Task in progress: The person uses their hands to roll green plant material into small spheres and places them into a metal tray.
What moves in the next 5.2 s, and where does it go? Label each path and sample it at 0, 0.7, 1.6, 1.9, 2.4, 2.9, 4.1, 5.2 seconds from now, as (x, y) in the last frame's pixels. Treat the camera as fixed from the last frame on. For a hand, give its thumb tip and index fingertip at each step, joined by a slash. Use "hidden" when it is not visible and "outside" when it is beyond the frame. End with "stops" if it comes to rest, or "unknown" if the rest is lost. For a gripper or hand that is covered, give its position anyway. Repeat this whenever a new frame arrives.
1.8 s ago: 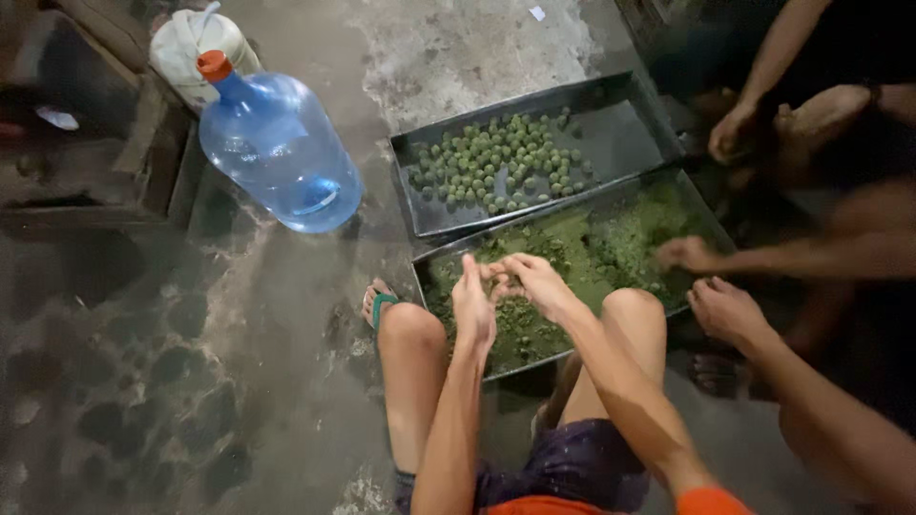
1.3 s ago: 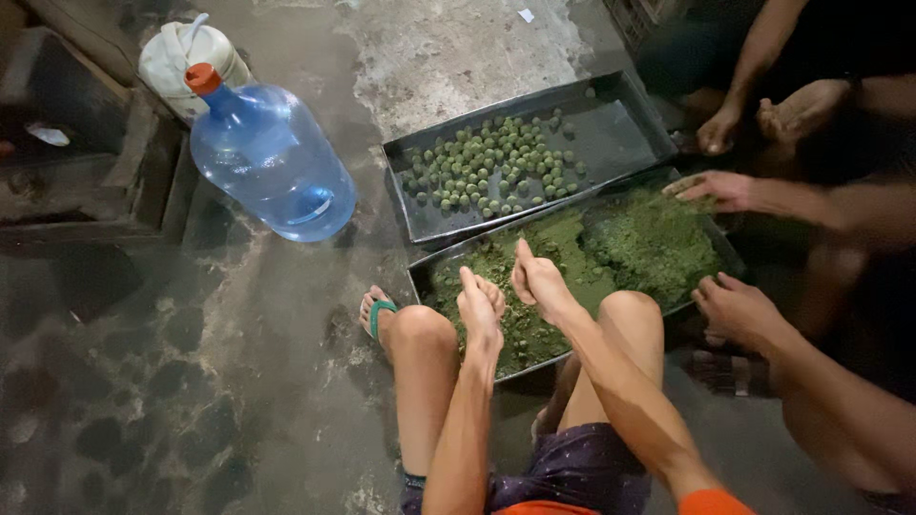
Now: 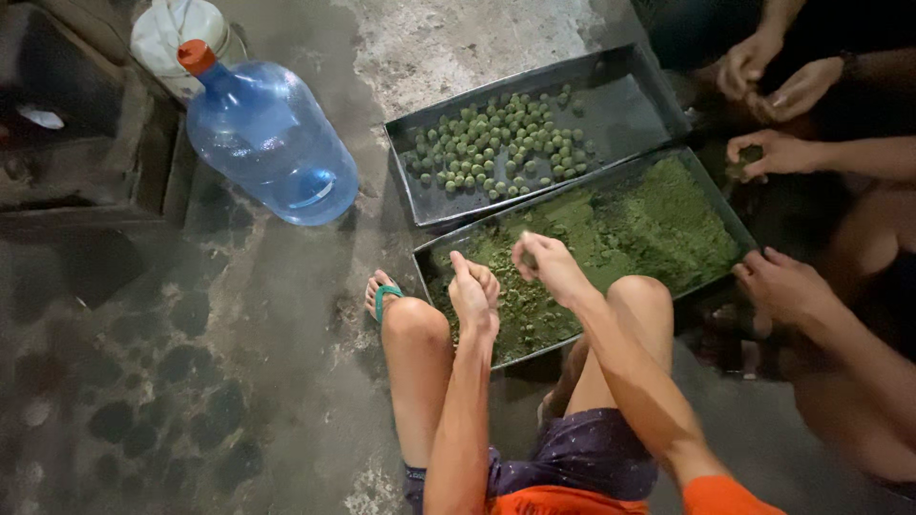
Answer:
small lump of green plant material: (528, 259) hidden (494, 257) hidden hidden hidden hidden (514, 269)
left hand: (450, 253)/(473, 282) (463, 256)/(490, 273) (441, 256)/(471, 274) (437, 260)/(467, 280) (444, 257)/(469, 279) (451, 251)/(479, 273) (465, 251)/(487, 279) (471, 247)/(495, 260)
right hand: (525, 232)/(517, 257) (488, 240)/(484, 253) (493, 222)/(487, 250) (486, 233)/(484, 253) (480, 234)/(488, 264) (499, 234)/(494, 261) (522, 225)/(520, 259) (514, 236)/(510, 263)

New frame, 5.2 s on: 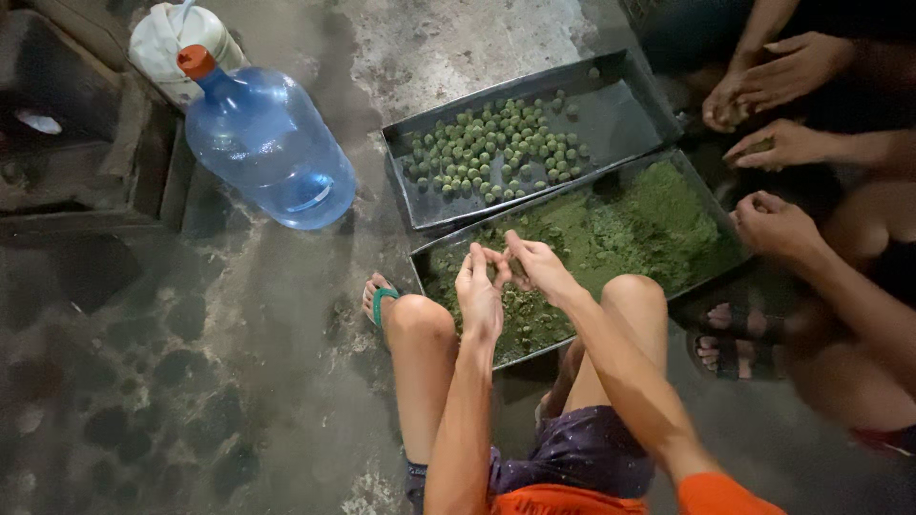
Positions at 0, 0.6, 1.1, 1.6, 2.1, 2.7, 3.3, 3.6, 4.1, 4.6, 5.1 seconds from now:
small lump of green plant material: (512, 267) (488, 268) (489, 273) (510, 259) hidden hidden hidden (510, 265) (513, 264) stops
left hand: (469, 246)/(493, 259) (464, 252)/(481, 254) (459, 254)/(484, 264) (455, 255)/(481, 274) (459, 252)/(484, 273) (443, 253)/(468, 283) (446, 254)/(470, 278) (465, 251)/(486, 250) (463, 250)/(490, 264) (449, 252)/(475, 275) (451, 250)/(476, 276)
right hand: (512, 235)/(508, 262) (506, 233)/(500, 259) (495, 238)/(490, 255) (507, 231)/(501, 258) (510, 229)/(518, 267) (511, 230)/(517, 264) (509, 233)/(517, 269) (510, 238)/(505, 263) (506, 242)/(500, 261) (512, 235)/(503, 255) (515, 232)/(506, 263)

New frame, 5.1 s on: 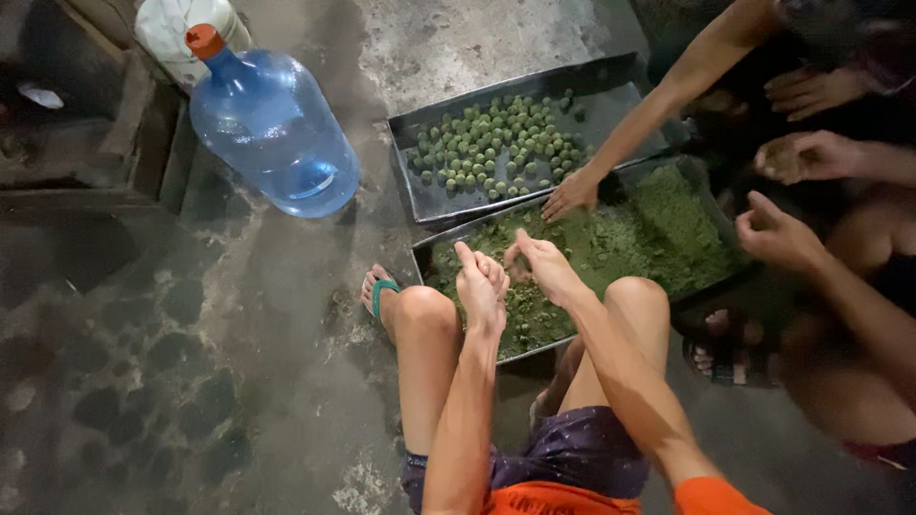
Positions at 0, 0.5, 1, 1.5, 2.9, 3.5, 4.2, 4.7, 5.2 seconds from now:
left hand: (456, 245)/(480, 272) (468, 247)/(487, 250) (467, 246)/(494, 257) (464, 245)/(487, 264) (464, 249)/(485, 260) (469, 248)/(491, 256) (477, 250)/(488, 246) (479, 247)/(491, 239) (477, 239)/(487, 231)
right hand: (519, 230)/(509, 261) (528, 226)/(525, 257) (529, 223)/(531, 257) (522, 225)/(527, 259) (516, 235)/(505, 251) (516, 236)/(507, 252) (509, 241)/(498, 256) (498, 250)/(488, 248) (511, 242)/(499, 241)

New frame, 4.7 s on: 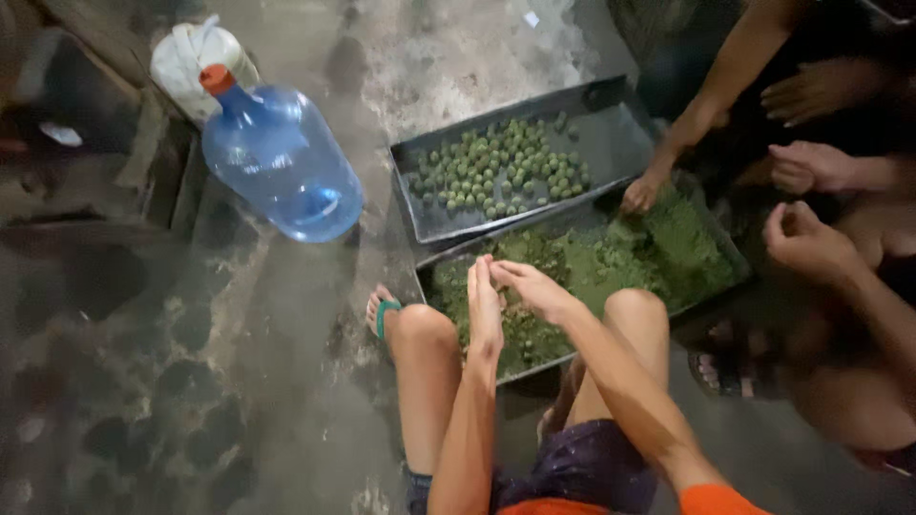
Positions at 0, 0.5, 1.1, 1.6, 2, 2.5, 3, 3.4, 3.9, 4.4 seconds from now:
left hand: (478, 266)/(490, 259) (475, 259)/(485, 250) (485, 219)/(491, 212) (440, 233)/(449, 231) (441, 223)/(447, 220) (441, 214)/(450, 210) (416, 228)/(426, 221) (414, 228)/(425, 223) (426, 224)/(435, 220) (435, 226)/(447, 223)
right hand: (497, 269)/(486, 267) (509, 261)/(498, 260) (518, 254)/(505, 269) (501, 281)/(498, 279) (465, 308)/(470, 299) (463, 366)/(467, 364) (512, 263)/(507, 267) (523, 266)/(519, 268) (455, 389)/(464, 342) (449, 373)/(450, 328)

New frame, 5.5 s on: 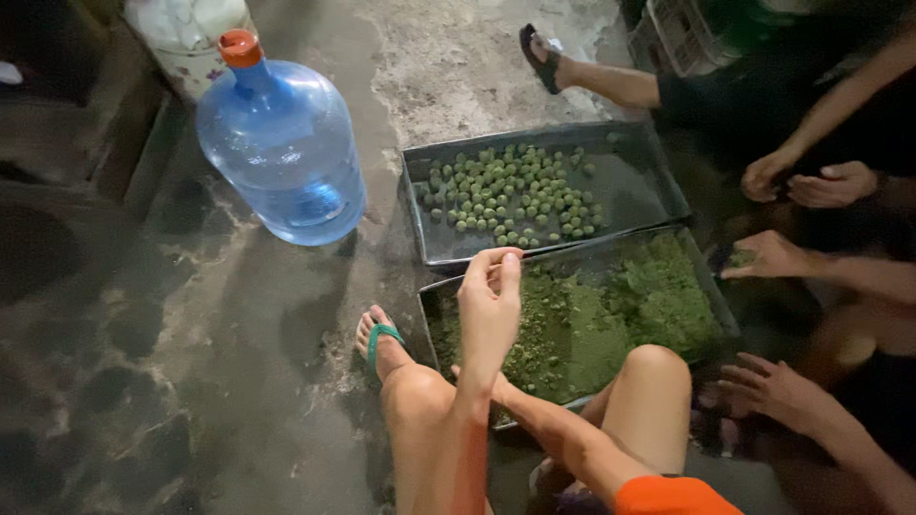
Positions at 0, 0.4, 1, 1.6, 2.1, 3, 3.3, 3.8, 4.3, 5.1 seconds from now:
clump of green plant material: hidden hidden hidden hidden hidden hidden (479, 409) (533, 332) hidden hidden
left hand: (510, 256)/(516, 254) (518, 262)/(523, 259) (517, 264)/(520, 261) (515, 262)/(516, 258) (512, 273)/(514, 269) (517, 270)/(519, 267) (518, 269)/(521, 265) (533, 276)/(520, 270) (527, 270)/(543, 270) (537, 269)/(548, 271)
right hand: (442, 391)/(441, 356) (453, 421)/(448, 389) (460, 366)/(455, 334) (440, 397)/(435, 366) (453, 430)/(446, 400) (458, 449)/(453, 423) (469, 419)/(466, 398) (527, 298)/(514, 305) (555, 280)/(550, 276) (606, 265)/(583, 288)

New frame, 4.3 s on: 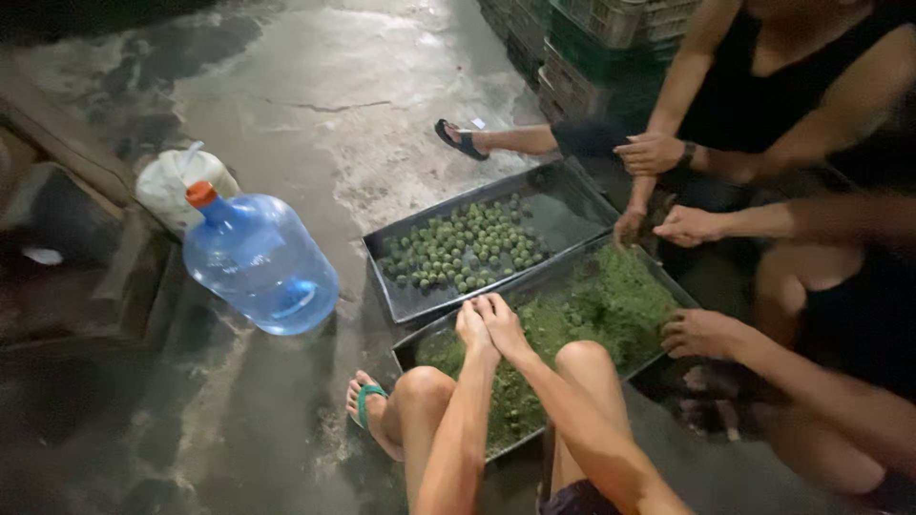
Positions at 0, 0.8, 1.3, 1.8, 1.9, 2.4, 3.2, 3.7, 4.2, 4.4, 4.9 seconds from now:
left hand: (465, 298)/(480, 295) (472, 295)/(484, 294) (451, 310)/(469, 314) (448, 302)/(462, 298) (446, 301)/(465, 295) (445, 298)/(469, 317) (449, 291)/(469, 311) (455, 294)/(469, 290) (449, 295)/(472, 319) (451, 300)/(474, 320) (475, 283)/(496, 291)
right hand: (478, 297)/(478, 296) (503, 272)/(495, 297) (521, 271)/(510, 303) (516, 273)/(506, 277) (518, 272)/(506, 277) (531, 270)/(531, 303) (520, 274)/(521, 300) (509, 288)/(500, 291) (522, 275)/(529, 304) (526, 278)/(528, 305) (560, 282)/(556, 288)

